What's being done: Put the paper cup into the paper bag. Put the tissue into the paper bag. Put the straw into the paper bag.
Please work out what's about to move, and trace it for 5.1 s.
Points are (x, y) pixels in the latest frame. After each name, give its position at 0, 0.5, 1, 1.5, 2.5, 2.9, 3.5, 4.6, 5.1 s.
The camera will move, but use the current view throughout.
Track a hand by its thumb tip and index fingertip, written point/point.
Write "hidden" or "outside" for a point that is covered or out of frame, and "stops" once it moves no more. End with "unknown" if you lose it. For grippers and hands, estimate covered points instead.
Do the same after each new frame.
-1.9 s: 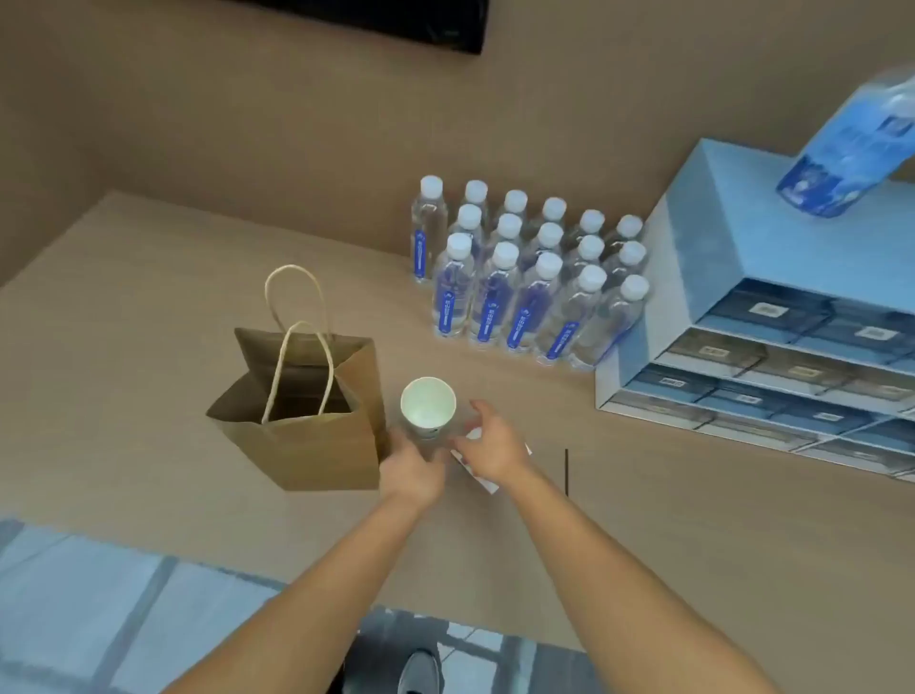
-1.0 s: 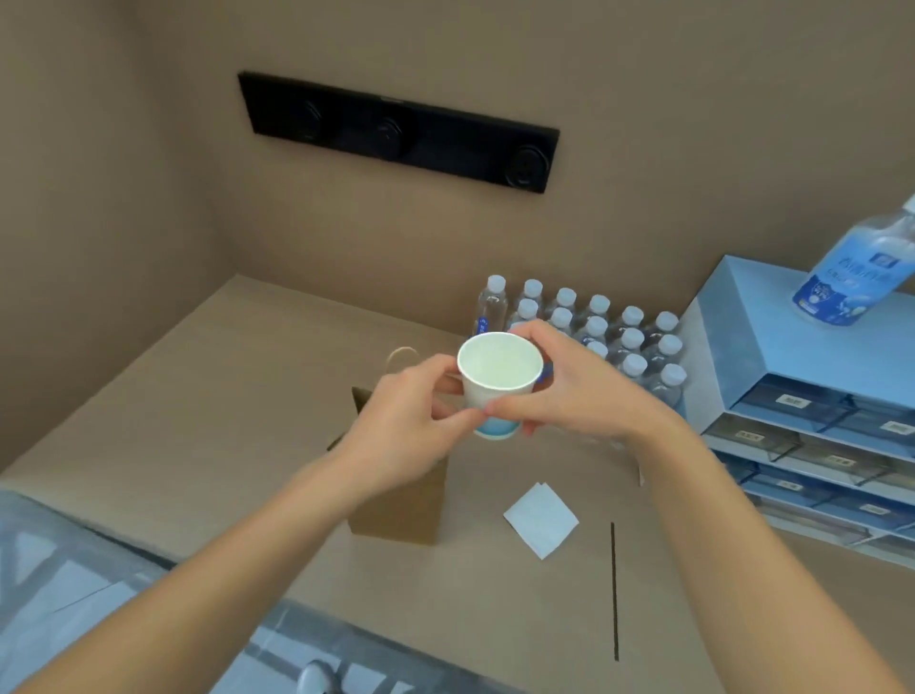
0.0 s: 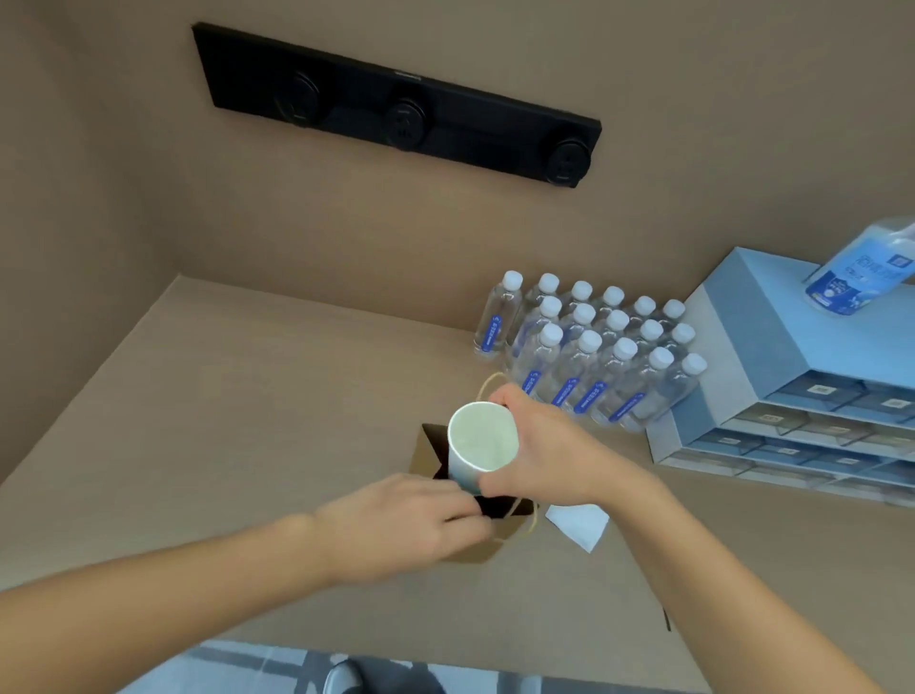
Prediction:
white and blue paper cup: (480, 445) (445, 475) (446, 494) (448, 511) stops
brown paper bag with handles: (475, 512) (454, 514) (449, 501) (461, 501) (465, 498) (466, 508) (462, 495) (480, 501) (477, 498)
white folded tissue: (579, 522) (579, 522) (579, 522) (579, 522) (572, 396) (518, 447) (466, 495) stops
thin black straw: (666, 620) (666, 620) (666, 620) (666, 620) (666, 620) (666, 620) (666, 620) (629, 384) (535, 438)
left hand: (438, 531)/(479, 524) (410, 515)/(402, 512) (389, 494)/(409, 512) (411, 523)/(409, 520) (452, 542)/(424, 532) (458, 545)/(427, 534) (453, 536)/(424, 531) (471, 532)/(455, 530) (470, 532)/(449, 526)
right hand: (481, 486)/(487, 423) (461, 486)/(469, 472) (429, 509)/(427, 498) (499, 420)/(483, 432) (565, 400)/(550, 378) (464, 457)/(462, 461) (461, 441)/(462, 453) (596, 398)/(596, 403) (519, 434)/(525, 437)

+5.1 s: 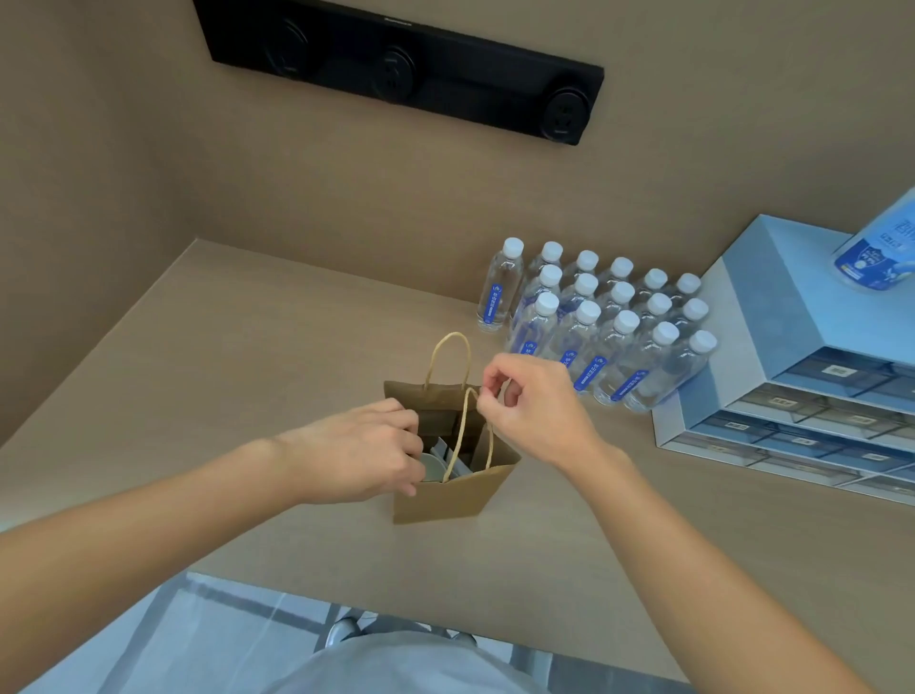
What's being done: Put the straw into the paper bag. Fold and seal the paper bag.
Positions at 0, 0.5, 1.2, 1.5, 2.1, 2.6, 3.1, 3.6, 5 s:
brown paper bag with handles: (448, 458) (438, 475) (444, 480) (439, 481) (443, 482) (445, 476) (428, 479) (428, 496) (432, 496)
left hand: (427, 486)/(409, 480) (427, 494)/(421, 442) (396, 480)/(426, 471) (430, 455)/(435, 443) (426, 467)/(432, 439) (414, 454)/(409, 419) (397, 454)/(382, 439) (405, 465)/(399, 458) (434, 467)/(435, 462)
right hand: (486, 393)/(491, 396) (476, 499)/(461, 470) (507, 485)/(476, 486) (455, 468)/(453, 444) (468, 463)/(469, 449) (481, 462)/(494, 427) (466, 474)/(479, 453) (467, 473)/(470, 474) (452, 462)/(454, 466)

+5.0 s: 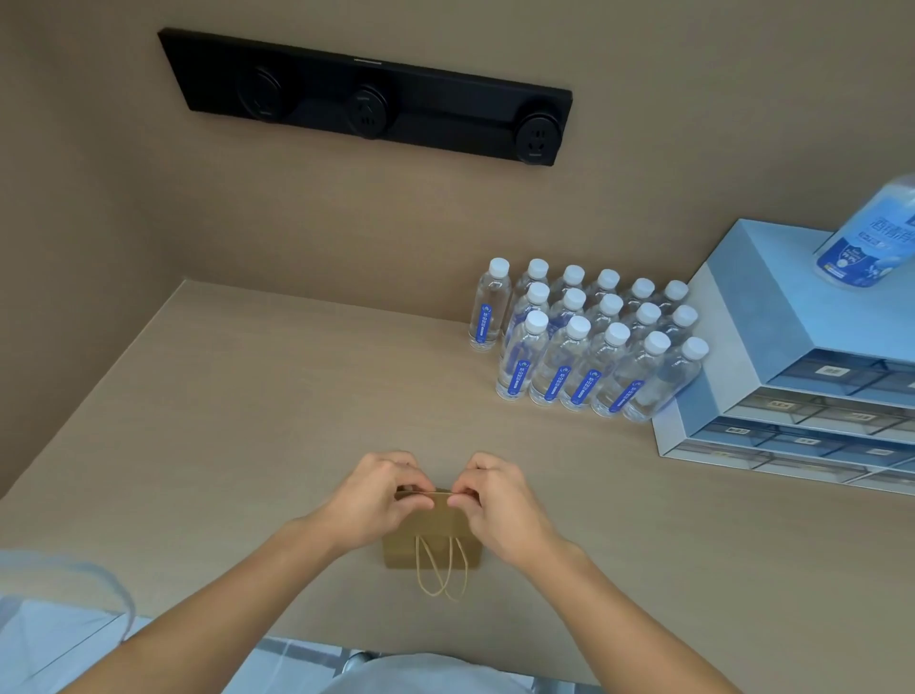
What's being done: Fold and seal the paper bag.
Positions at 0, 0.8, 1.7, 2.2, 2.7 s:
brown paper bag with handles: (433, 529) (433, 523) (447, 379) (438, 383) (437, 381)
left hand: (433, 499)/(434, 493) (405, 495)/(403, 486) (406, 343)/(414, 342) (395, 344)/(401, 341) (414, 339)/(425, 325)
right hand: (451, 492)/(454, 496) (472, 492)/(489, 508) (502, 355)/(505, 359) (509, 352)/(495, 352) (486, 343)/(481, 346)

